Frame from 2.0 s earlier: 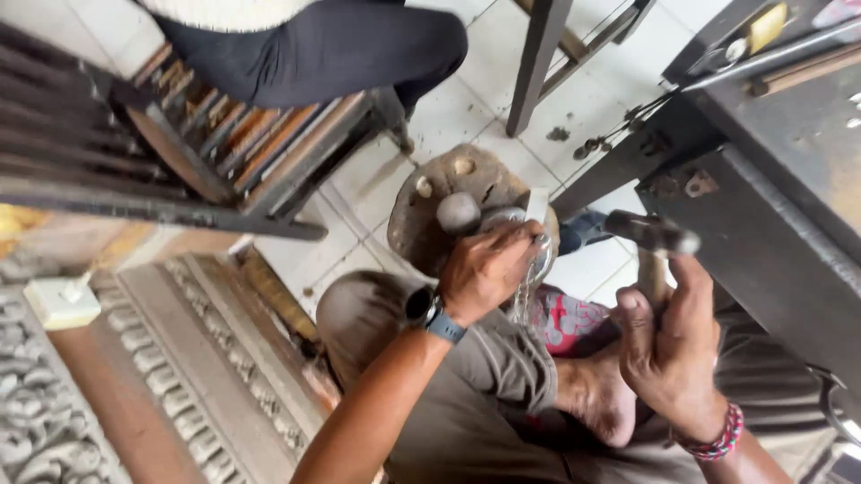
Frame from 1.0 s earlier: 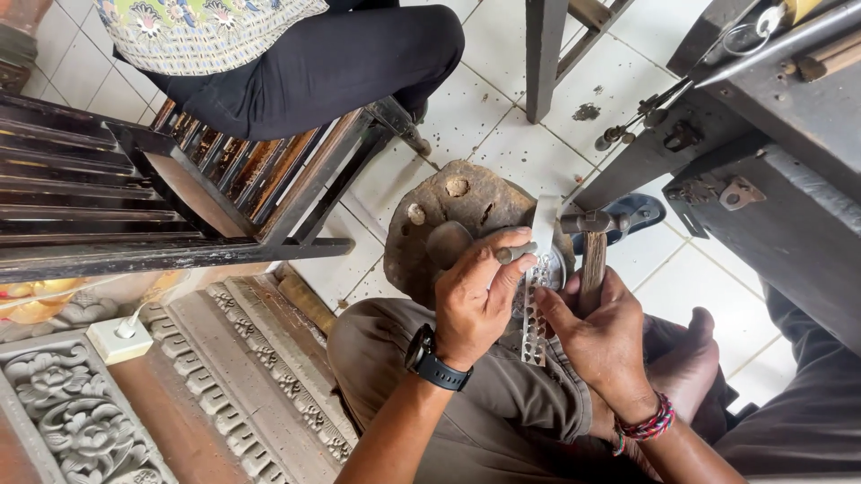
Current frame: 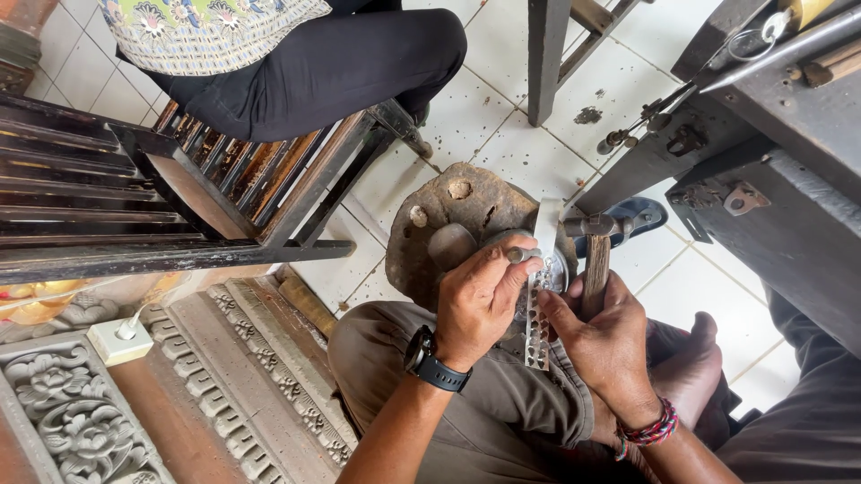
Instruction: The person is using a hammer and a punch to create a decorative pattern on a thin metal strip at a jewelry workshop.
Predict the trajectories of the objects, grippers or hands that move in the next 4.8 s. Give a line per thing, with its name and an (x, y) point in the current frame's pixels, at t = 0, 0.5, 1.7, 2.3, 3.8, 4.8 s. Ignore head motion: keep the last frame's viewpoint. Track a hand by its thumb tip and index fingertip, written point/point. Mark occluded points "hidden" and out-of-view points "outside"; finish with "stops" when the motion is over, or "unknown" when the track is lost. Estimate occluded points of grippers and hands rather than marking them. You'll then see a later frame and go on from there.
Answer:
small hammer with wooden handle: (597, 258) (596, 259) (658, 290) (641, 278) (648, 365) (648, 357)
steel punch: (523, 254) (525, 257) (520, 259) (521, 257) (504, 260) (540, 269)
thin perforated metal strip: (541, 285) (541, 286) (533, 291) (540, 289) (608, 368) (608, 358)
left hand: (534, 262)/(529, 247) (537, 264)/(531, 248) (532, 266)/(527, 250) (535, 265)/(531, 251) (506, 268)/(506, 242) (543, 276)/(546, 259)
right hand: (545, 294)/(576, 299) (545, 294)/(576, 299) (632, 312)/(626, 341) (585, 311)/(608, 315) (620, 391)/(641, 385) (621, 384)/(637, 378)

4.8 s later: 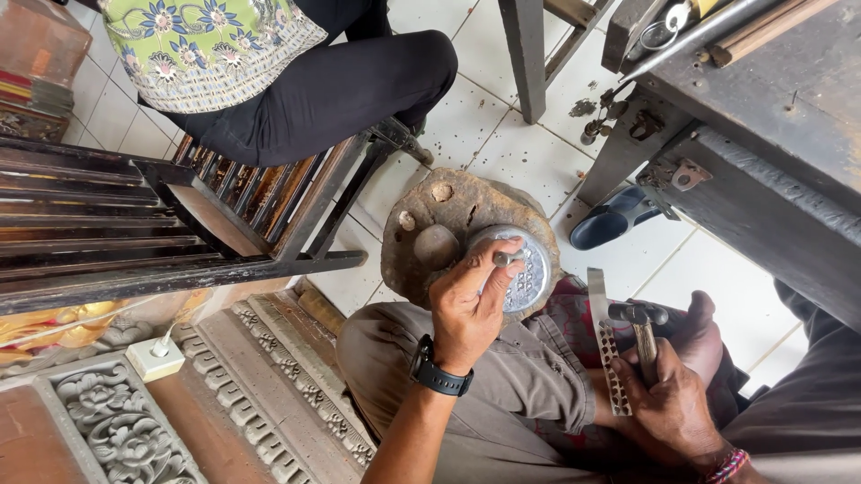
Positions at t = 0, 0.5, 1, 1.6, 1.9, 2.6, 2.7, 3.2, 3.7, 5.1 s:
steel punch: (509, 257) (503, 258) (523, 271) (532, 238) (503, 232) (508, 254) (509, 254) (527, 260) (545, 233) (502, 267)
left hand: (512, 263)/(513, 247) (509, 265)/(511, 247) (519, 271)/(525, 249) (530, 257)/(534, 225) (516, 248)/(520, 233) (514, 260)/(515, 244) (516, 262)/(517, 244) (528, 268)/(534, 244) (540, 254)/(547, 219) (490, 274)/(495, 272)

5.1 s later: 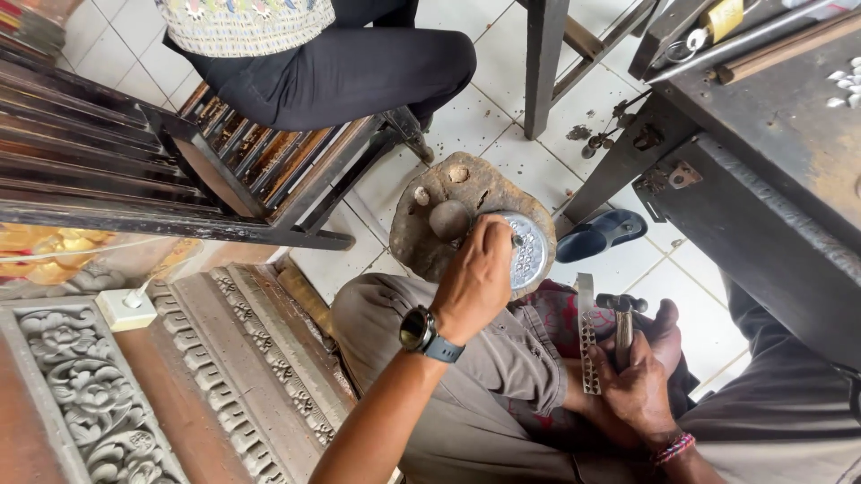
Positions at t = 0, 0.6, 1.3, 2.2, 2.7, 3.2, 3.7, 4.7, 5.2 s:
steel punch: (515, 241) (537, 246) (514, 248) (508, 250) (526, 257) (527, 253) (522, 265) (858, 95) outside
thin perforated metal strip: (588, 333) (589, 336) (592, 339) (592, 338) (594, 336) (593, 336) (593, 337) (603, 339) (606, 343)
left hand: (503, 246)/(508, 244) (511, 246)/(525, 247) (516, 249)/(520, 241) (513, 255)/(515, 242) (514, 253)/(524, 255) (519, 258)/(525, 251) (509, 270)/(524, 264) (839, 99)/outside outside

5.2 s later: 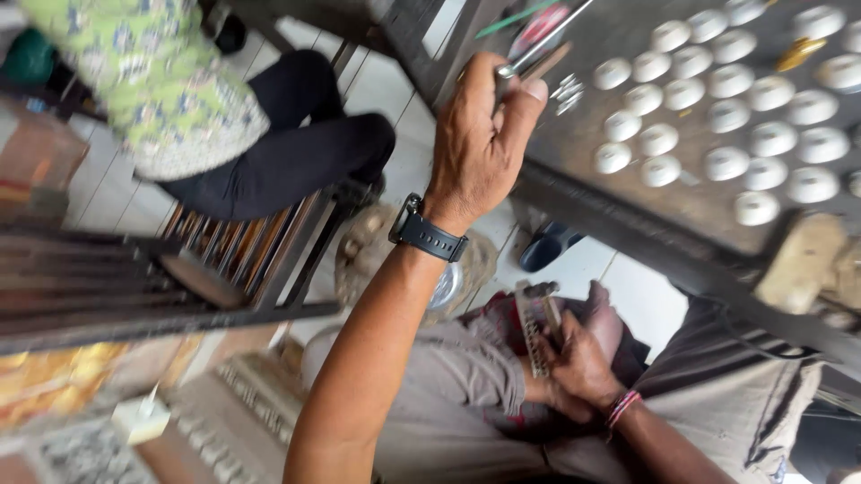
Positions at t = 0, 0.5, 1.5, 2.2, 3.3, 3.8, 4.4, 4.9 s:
steel punch: (502, 81) (399, 251) (401, 250) (410, 255) (435, 241) (393, 238) (391, 244) (431, 212)
left hand: (530, 93)/(508, 104) (382, 247)/(395, 241) (401, 255)/(407, 245) (410, 260)/(414, 249) (428, 255)/(433, 233) (398, 246)/(404, 249) (409, 255)/(419, 262) (445, 202)/(453, 202)

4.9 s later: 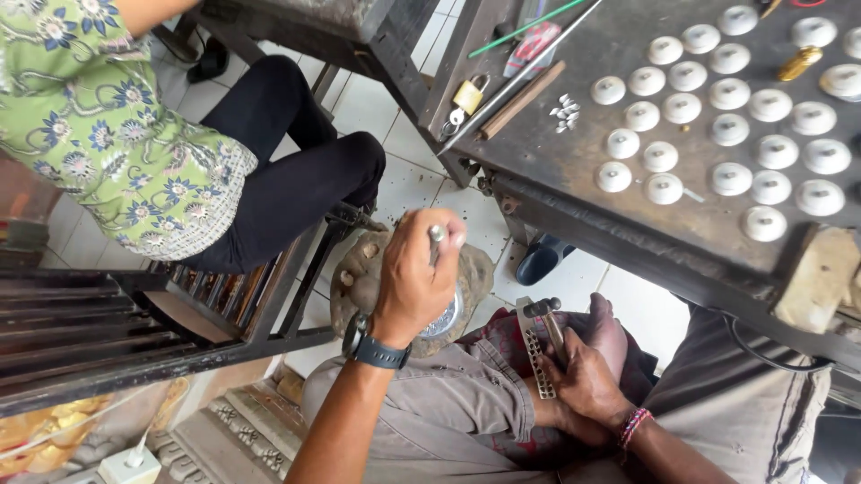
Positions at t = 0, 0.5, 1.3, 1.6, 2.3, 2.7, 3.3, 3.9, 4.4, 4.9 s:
small hammer with wooden handle: (553, 329) (555, 331) (567, 330) (573, 346) (532, 322) (472, 275) (479, 280) (479, 281) (483, 282) (481, 294)
steel punch: (435, 242) (546, 102) (384, 317) (467, 339) (408, 327) (346, 278) (354, 284) (360, 285) (382, 277) (380, 280)
thin perforated metal strip: (534, 348) (539, 351) (539, 349) (514, 335) (458, 313) (422, 284) (433, 292) (413, 292) (421, 291) (421, 298)
left hand: (449, 231)/(457, 230) (563, 110)/(561, 111) (424, 300)/(412, 323) (500, 339)/(474, 357) (444, 315)/(433, 320) (354, 282)/(363, 283) (343, 286)/(351, 275) (356, 289)/(361, 272) (389, 283)/(385, 270) (387, 285)/(382, 271)
right hand: (544, 358)/(552, 347) (549, 358)/(564, 359) (547, 360)/(563, 345) (538, 365)/(557, 362) (495, 353)/(518, 350) (449, 311)/(464, 305) (455, 318)/(472, 313) (454, 319)/(471, 313) (458, 321)/(476, 315) (453, 328)/(470, 326)

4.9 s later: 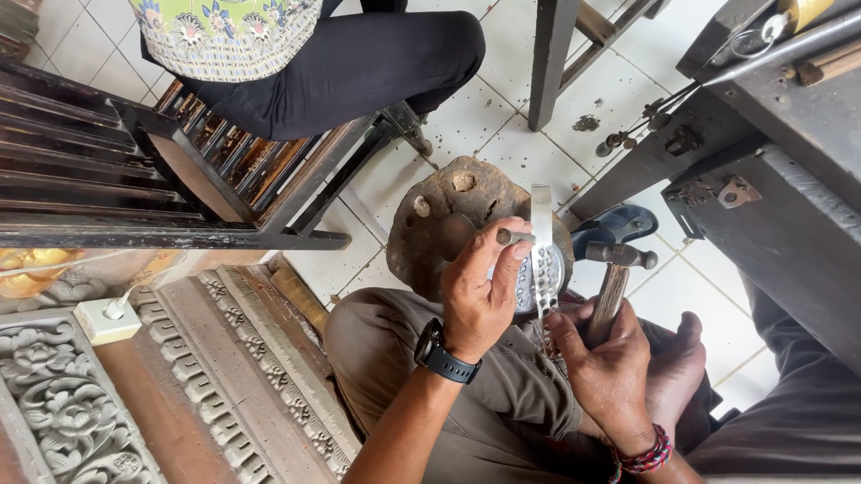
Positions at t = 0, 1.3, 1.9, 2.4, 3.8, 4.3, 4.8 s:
steel punch: (514, 237) (539, 241) stops
left hand: (521, 246)/(520, 226) (542, 249)/(543, 231) stops

